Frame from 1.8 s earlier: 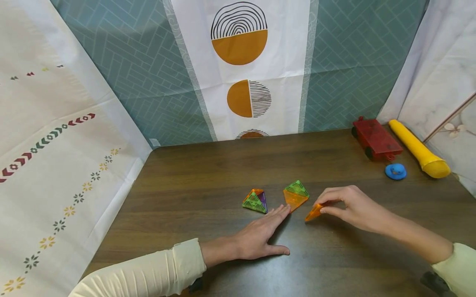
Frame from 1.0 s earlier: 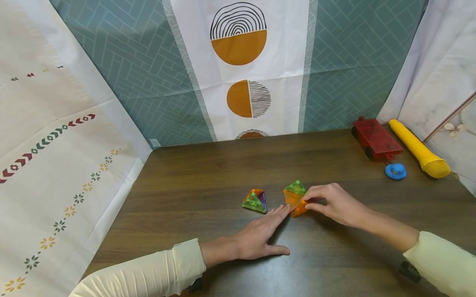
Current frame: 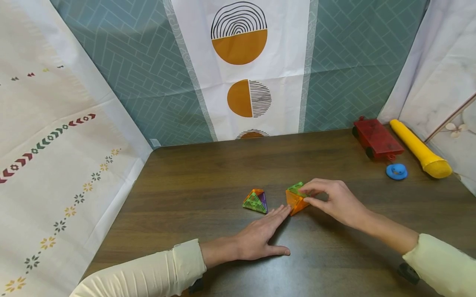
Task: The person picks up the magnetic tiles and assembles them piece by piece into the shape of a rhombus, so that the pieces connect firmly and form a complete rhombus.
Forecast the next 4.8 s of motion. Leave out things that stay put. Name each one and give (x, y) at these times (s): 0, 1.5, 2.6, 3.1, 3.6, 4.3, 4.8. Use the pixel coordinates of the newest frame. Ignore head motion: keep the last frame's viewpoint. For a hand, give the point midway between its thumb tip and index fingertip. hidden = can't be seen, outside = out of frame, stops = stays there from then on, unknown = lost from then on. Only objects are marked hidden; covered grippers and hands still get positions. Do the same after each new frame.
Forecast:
right hand: (300, 198) (293, 193) (292, 195) (291, 194) (294, 194) (300, 198) (300, 199)

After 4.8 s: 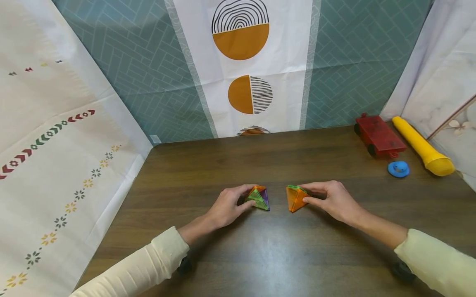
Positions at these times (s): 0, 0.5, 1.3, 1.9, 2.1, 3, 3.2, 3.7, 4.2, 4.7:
green, purple and orange tile pyramid: (259, 198) (267, 199) (271, 197) stops
orange triangular magnetic tile: (299, 201) (294, 202) (291, 202) (290, 202) (290, 202) (288, 202) stops
green triangular magnetic tile: (297, 188) (291, 188) (289, 188) (290, 189) (291, 189) (292, 190) (291, 191) (289, 191) stops
left hand: (255, 197) (263, 197) (268, 195) (272, 197) stops
right hand: (301, 196) (295, 197) (292, 197) (291, 196) (290, 196) (287, 195) (287, 196) (285, 195) (283, 195) (282, 199)

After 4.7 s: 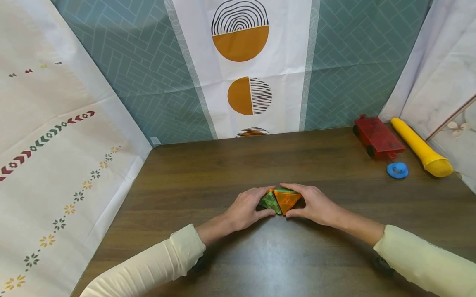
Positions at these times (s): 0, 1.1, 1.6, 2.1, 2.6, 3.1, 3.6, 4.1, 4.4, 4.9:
left hand: (274, 201) (275, 199) (276, 200) (272, 193) (270, 195) (270, 200) (268, 199) (263, 202) (260, 202) unknown
right hand: (281, 200) (279, 199) (279, 199) (279, 189) (282, 192) (285, 194) (289, 192) (296, 194) (298, 194) unknown

